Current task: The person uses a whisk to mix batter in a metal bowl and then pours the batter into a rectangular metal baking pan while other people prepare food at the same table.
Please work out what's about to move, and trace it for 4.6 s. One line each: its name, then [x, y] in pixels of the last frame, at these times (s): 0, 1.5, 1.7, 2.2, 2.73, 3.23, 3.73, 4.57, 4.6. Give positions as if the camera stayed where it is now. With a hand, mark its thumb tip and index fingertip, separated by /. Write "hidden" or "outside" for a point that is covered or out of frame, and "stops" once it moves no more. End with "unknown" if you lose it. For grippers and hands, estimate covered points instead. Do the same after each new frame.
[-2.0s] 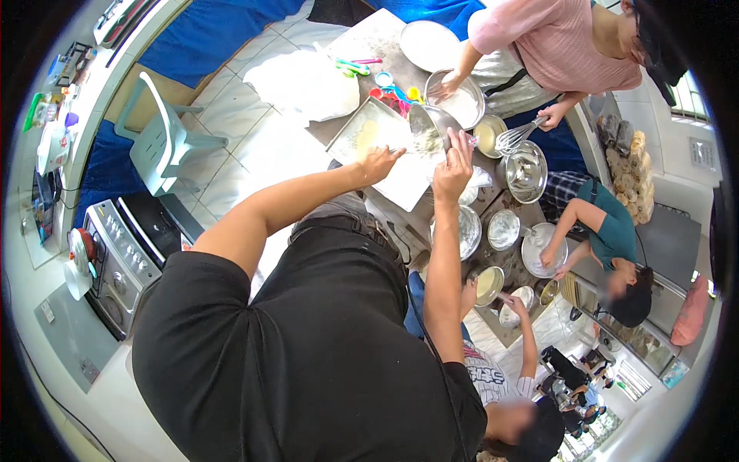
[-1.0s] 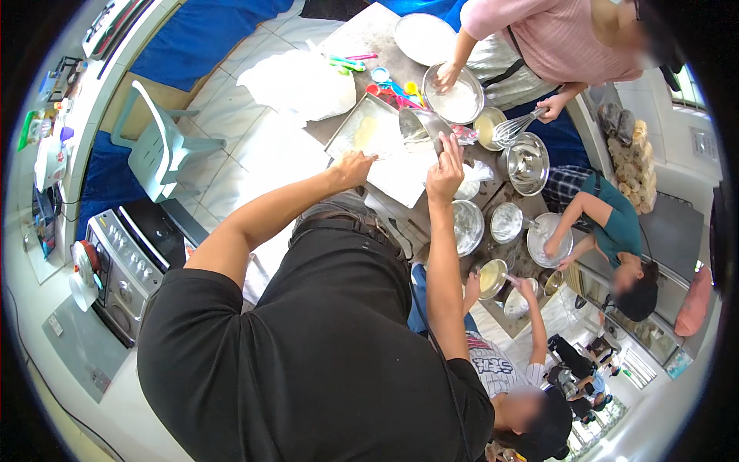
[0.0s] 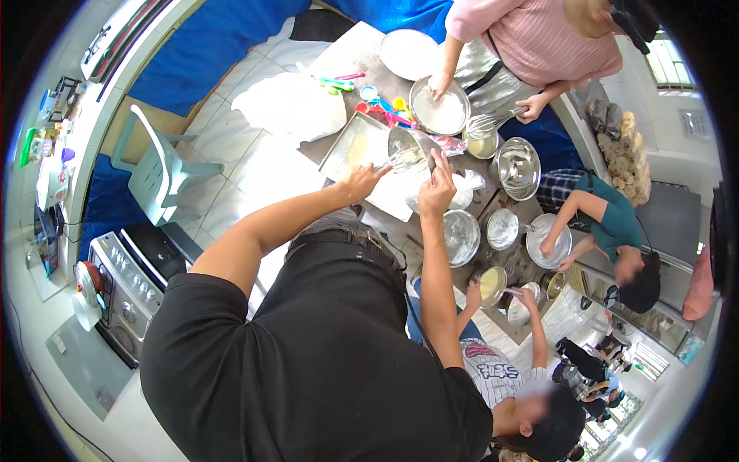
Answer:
batter-coated metal mixing bowl: [415, 154] [446, 200] [442, 212] [429, 212] [427, 196] [420, 192] [417, 173] stops
small metal wire whisk: [397, 163] [348, 165] [349, 163] [351, 170] [350, 159] [368, 160] [399, 174] [389, 164] [388, 163]
left hand: [369, 181]/[392, 167] [336, 178]/[337, 169] [339, 173]/[339, 165] [335, 175]/[338, 169] [338, 166]/[342, 158] [350, 165]/[359, 155] [380, 181]/[390, 174] [374, 166]/[378, 164] [374, 165]/[378, 163]
right hand: [435, 177]/[431, 172] [472, 222]/[471, 230] [472, 232]/[472, 240] [456, 236]/[455, 243] [455, 218]/[456, 225] [445, 214]/[448, 219] [441, 197]/[444, 202] [438, 191]/[437, 191] [436, 190]/[435, 189]

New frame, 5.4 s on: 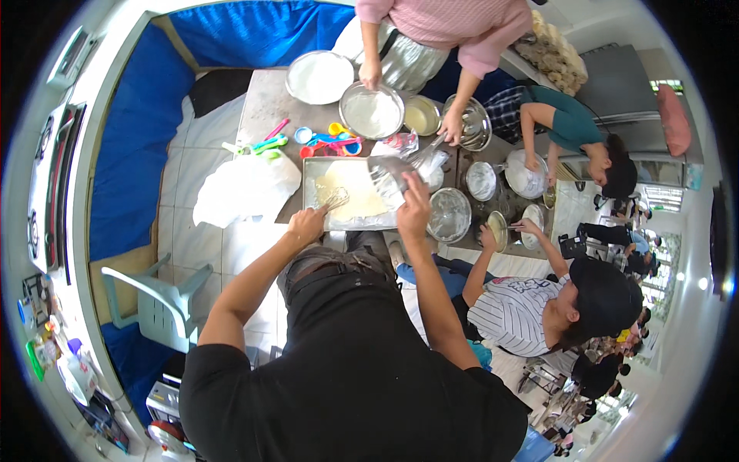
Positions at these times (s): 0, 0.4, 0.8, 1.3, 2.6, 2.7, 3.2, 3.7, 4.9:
batter-coated metal mixing bowl: [395, 182] [355, 196] [367, 192] [355, 197] [352, 188] [352, 186] [357, 165] [361, 186] [373, 184]
small metal wire whisk: [333, 202] [341, 199] [334, 209] [339, 205] [339, 200] [340, 191] [342, 147] [341, 205] [358, 184]
left hand: [322, 219]/[326, 207] [332, 219]/[337, 202] [322, 227]/[328, 211] [327, 225]/[333, 208] [328, 209]/[320, 176] [330, 191]/[311, 152] [339, 138]/[322, 101] [335, 221]/[328, 211] [347, 202]/[348, 190]
right hand: [408, 197]/[403, 196] [376, 207]/[371, 206] [387, 205]/[383, 206] [376, 210]/[373, 211] [378, 195]/[373, 190] [375, 188]/[370, 181] [383, 160]/[377, 148] [386, 193]/[381, 186] [400, 190]/[396, 189]

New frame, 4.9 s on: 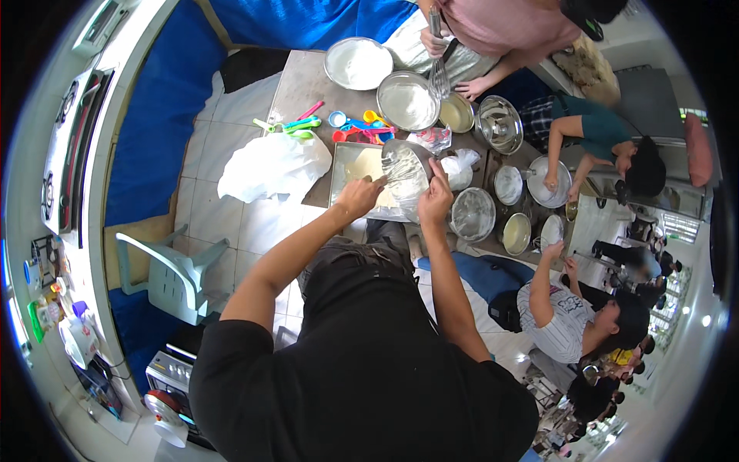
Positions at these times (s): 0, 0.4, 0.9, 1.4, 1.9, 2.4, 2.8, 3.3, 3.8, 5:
batter-coated metal mixing bowl: [410, 177] [417, 184] [420, 177] [420, 176] [415, 174] [419, 176] [421, 176] [425, 177] [418, 174] [427, 174]
small metal wire whisk: [395, 174] [397, 184] [371, 189] [387, 186] [394, 185] [389, 180] [391, 185] [389, 190] [371, 186] [375, 187]
left hand: [381, 191]/[384, 179] [383, 196]/[386, 188] [365, 200]/[364, 198] [375, 199]/[378, 192] [383, 196]/[383, 187] [383, 199]/[379, 191] [384, 197]/[380, 189] [371, 199]/[372, 191] [361, 199]/[360, 191] [357, 198]/[367, 188]
right hand: [436, 186]/[433, 185] [437, 192]/[434, 193] [440, 187]/[435, 185] [448, 181]/[448, 189] [443, 183]/[440, 186] [446, 185]/[445, 189] [448, 188]/[445, 187] [437, 195]/[435, 195] [442, 185]/[438, 163] [444, 188]/[448, 169]

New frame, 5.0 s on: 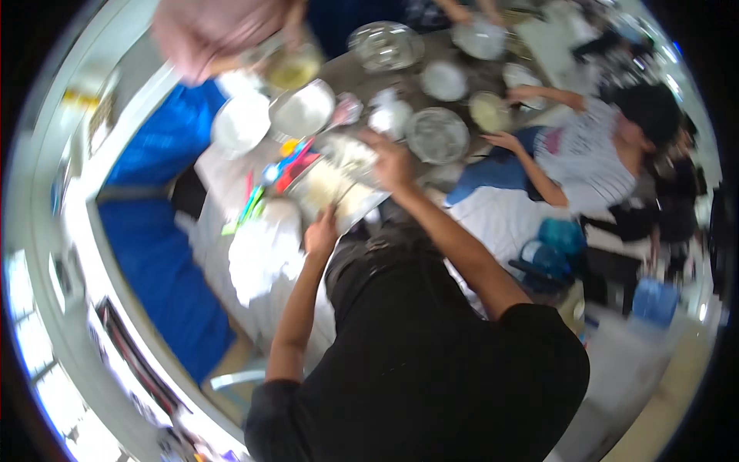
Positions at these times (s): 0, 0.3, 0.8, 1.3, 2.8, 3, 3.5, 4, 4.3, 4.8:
batter-coated metal mixing bowl: [352, 158] [357, 148] [359, 159] [366, 163] [359, 160] [365, 157] [360, 154] [352, 158] [357, 163] [352, 161]
small metal wire whisk: [341, 196] [332, 202] [351, 181] [354, 165] [357, 171] [347, 182] [343, 168] [357, 162] [359, 178] [341, 168]
left hand: [336, 217]/[336, 203] [333, 224]/[331, 214] [346, 212]/[343, 195] [350, 196]/[346, 180] [353, 202]/[352, 182] [346, 211]/[342, 195] [348, 180]/[343, 178] [360, 174]/[352, 168] [352, 196]/[350, 183] [341, 199]/[338, 177]
right hand: [378, 152]/[363, 138] [391, 140]/[387, 140] [388, 142]/[386, 146] [393, 146]/[396, 147] [389, 146]/[393, 150] [394, 142]/[399, 146] [391, 137]/[400, 143] [381, 138]/[386, 141] [387, 140]/[394, 141] [380, 139]/[382, 143]

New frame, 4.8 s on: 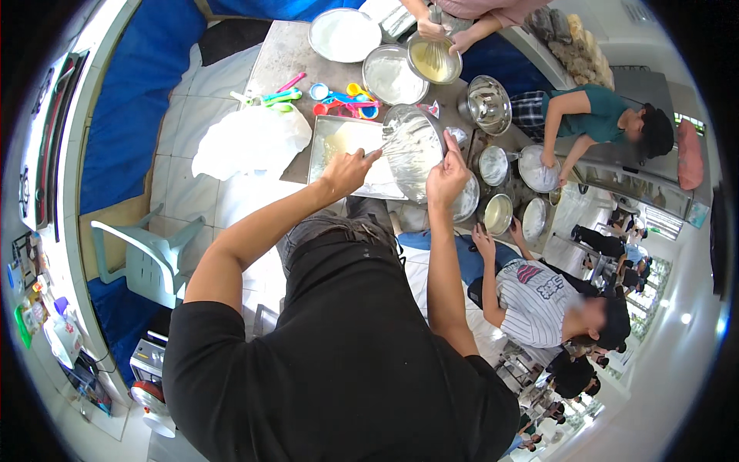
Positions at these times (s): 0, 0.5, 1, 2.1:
batter-coated metal mixing bowl: [413, 154] [422, 158] [425, 179] [424, 192]
small metal wire whisk: [390, 147] [351, 157] [330, 143] [322, 177]
left hand: [364, 167]/[380, 150] [336, 176]/[340, 160] [325, 167]/[318, 155] [318, 206]/[309, 200]
right hand: [448, 163]/[449, 167] [450, 172]/[447, 172] [452, 196]/[454, 201] [449, 208]/[454, 214]

